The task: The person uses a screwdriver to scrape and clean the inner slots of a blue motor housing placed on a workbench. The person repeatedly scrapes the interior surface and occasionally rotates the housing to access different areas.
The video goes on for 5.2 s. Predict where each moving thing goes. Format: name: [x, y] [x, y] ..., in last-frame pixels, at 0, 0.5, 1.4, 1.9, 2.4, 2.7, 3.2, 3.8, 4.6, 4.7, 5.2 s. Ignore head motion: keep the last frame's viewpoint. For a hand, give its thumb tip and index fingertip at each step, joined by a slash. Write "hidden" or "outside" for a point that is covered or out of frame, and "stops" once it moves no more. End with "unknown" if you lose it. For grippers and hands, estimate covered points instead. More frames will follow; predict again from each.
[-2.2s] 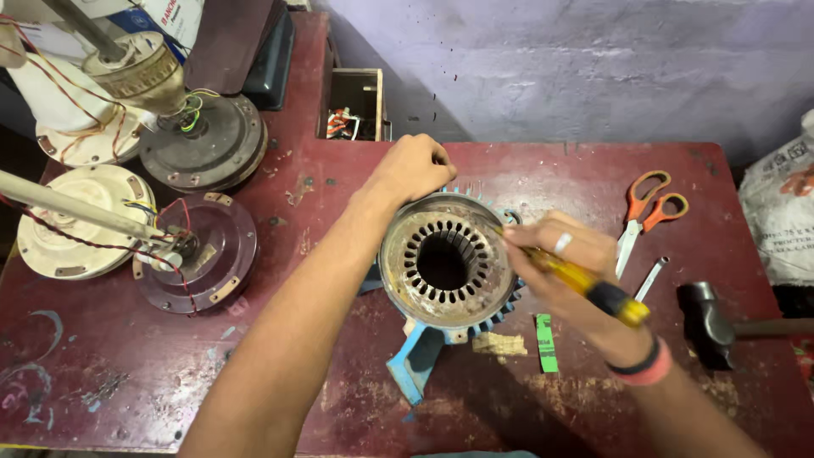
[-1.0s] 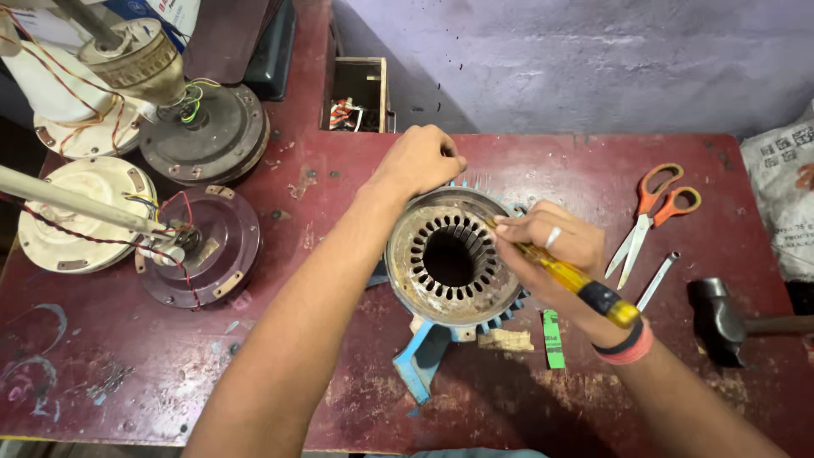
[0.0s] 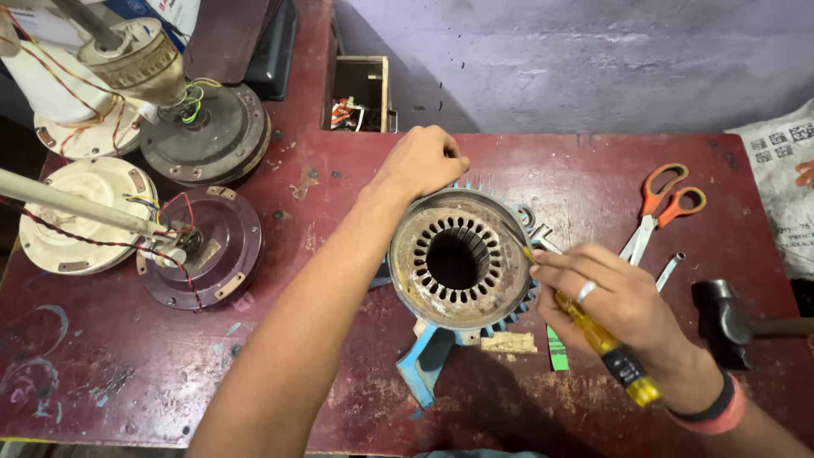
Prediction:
yellow-handled screwdriver: [567, 305] [572, 307] [554, 283] [544, 288] [562, 283] [573, 275] [579, 270] [578, 263] [581, 268] [578, 268] [573, 287]
right hand: [546, 292]/[543, 271] [537, 281]/[536, 268] [529, 274]/[531, 264] [515, 271]/[527, 270] [527, 261]/[528, 254] [541, 244]/[543, 242] [534, 246]/[539, 257] [527, 227]/[540, 240] [524, 246]/[534, 241] [517, 241]/[524, 233] [537, 268]/[548, 258]

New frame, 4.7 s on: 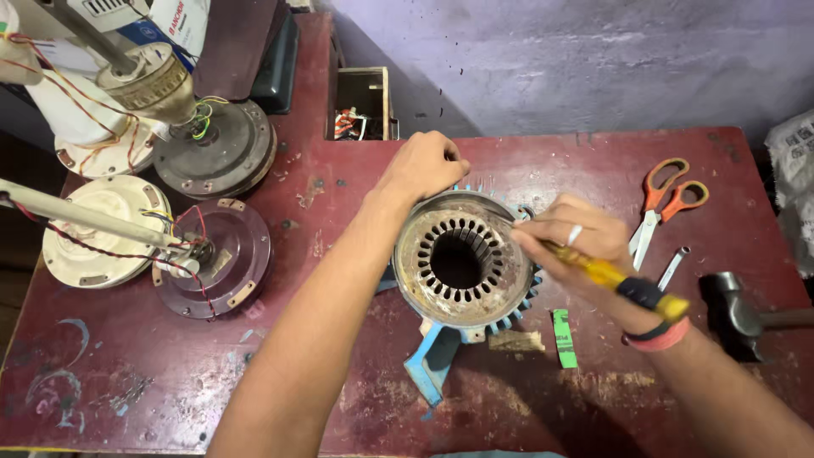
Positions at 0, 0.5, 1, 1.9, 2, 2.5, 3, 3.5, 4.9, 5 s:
yellow-handled screwdriver: [572, 258] [568, 277] [567, 269] [577, 293] [566, 286] [563, 281] [578, 320] [570, 317] [559, 273] [574, 285]
right hand: [513, 236]/[519, 228] [533, 260]/[542, 250] [536, 253]/[551, 250] [532, 267]/[547, 267] [532, 262]/[544, 258] [533, 275]/[550, 275] [537, 290]/[553, 288] [545, 299]/[559, 300] [533, 257]/[543, 253] [533, 257]/[541, 256]

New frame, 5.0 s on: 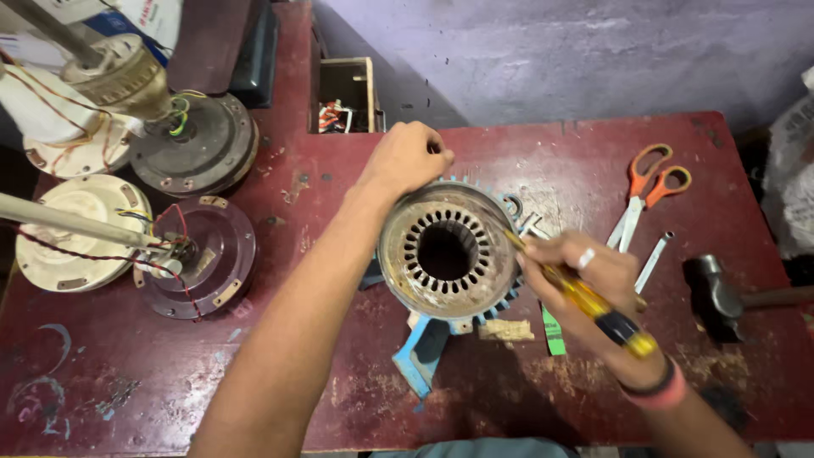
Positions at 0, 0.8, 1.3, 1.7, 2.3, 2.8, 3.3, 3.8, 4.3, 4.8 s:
yellow-handled screwdriver: [557, 276] [471, 148] [364, 204] [357, 202] [379, 177] [389, 177] [401, 173] [527, 174] [544, 258] [542, 268]
left hand: [449, 157]/[443, 156] [448, 181]/[463, 153] [404, 206]/[394, 196] [408, 203]/[403, 194] [422, 190]/[414, 184] [436, 191]/[430, 183] [442, 189]/[437, 180] [486, 186]/[513, 166] [444, 126]/[450, 118] [435, 161]/[434, 158]
right hand: [516, 249]/[524, 248] [452, 177]/[471, 158] [573, 273]/[574, 277] [551, 282]/[552, 287] [542, 295]/[541, 301] [536, 299]/[534, 308] [562, 267]/[568, 268] [546, 195]/[570, 126] [589, 294]/[555, 289] [607, 306]/[581, 297]

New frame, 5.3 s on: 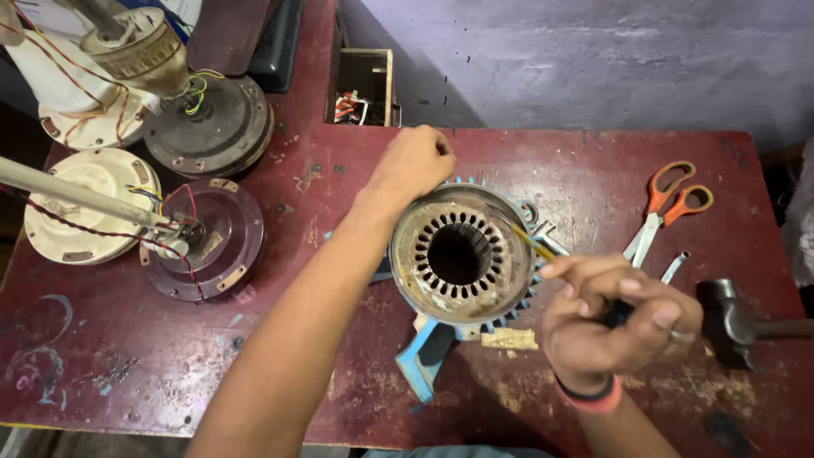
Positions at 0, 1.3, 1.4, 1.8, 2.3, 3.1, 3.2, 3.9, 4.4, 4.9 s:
yellow-handled screwdriver: [566, 271] [582, 275] [565, 265] [557, 254] [578, 261] [586, 281] [578, 275] [579, 261] [542, 230] [567, 220]
right hand: [661, 311]/[629, 288] [592, 316]/[571, 257] [572, 300]/[557, 243] [578, 296]/[548, 235] [600, 297]/[578, 253] [594, 307]/[573, 255] [589, 302]/[576, 258] [568, 274]/[560, 243] [542, 255]/[526, 229] [572, 242]/[562, 229]

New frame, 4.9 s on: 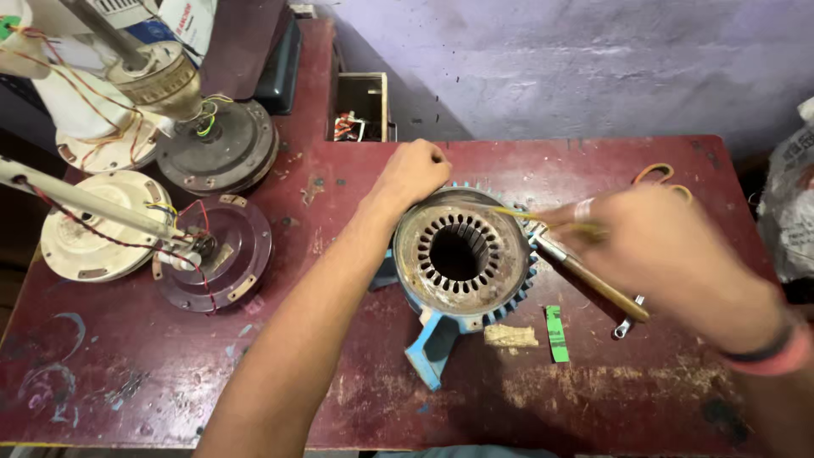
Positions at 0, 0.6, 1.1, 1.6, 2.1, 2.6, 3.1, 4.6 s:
yellow-handled screwdriver: [555, 223] [539, 246] [546, 237] [585, 247] [580, 264] [582, 270] [543, 256] [567, 267]
right hand: [560, 243]/[551, 231] [531, 256]/[527, 233] [548, 248]/[539, 230] [562, 250]/[565, 240] [596, 280]/[585, 254] [587, 281]/[565, 256] [554, 275]/[535, 246] [599, 297]/[593, 284]

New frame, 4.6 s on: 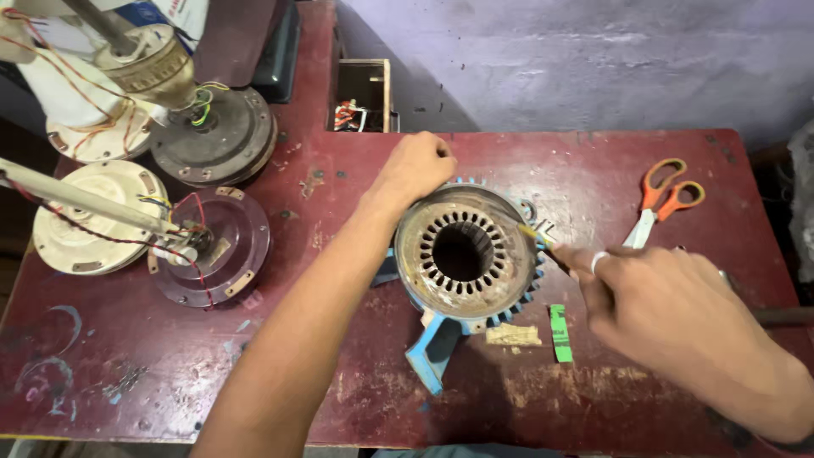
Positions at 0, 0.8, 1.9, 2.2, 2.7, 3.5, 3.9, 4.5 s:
yellow-handled screwdriver: [572, 261] [578, 285] [561, 233] [548, 237] [521, 141] [557, 256] [553, 257] [532, 234]
blue motor housing with slotted stator: [462, 257] [463, 257] [460, 247] [460, 259] [445, 234] stops
left hand: [449, 162]/[448, 159] [446, 159]/[449, 153] [412, 184]/[432, 182] [415, 202]/[437, 193] [409, 260]/[379, 198] [444, 221]/[453, 145] [467, 138]/[467, 116] [455, 145]/[457, 127]
right hand: [605, 293]/[598, 279] [576, 308]/[560, 258] [541, 259]/[571, 246] [529, 268]/[554, 258] [517, 167]/[528, 151] [565, 283]/[564, 255] [572, 291]/[563, 253] [550, 257]/[554, 243]

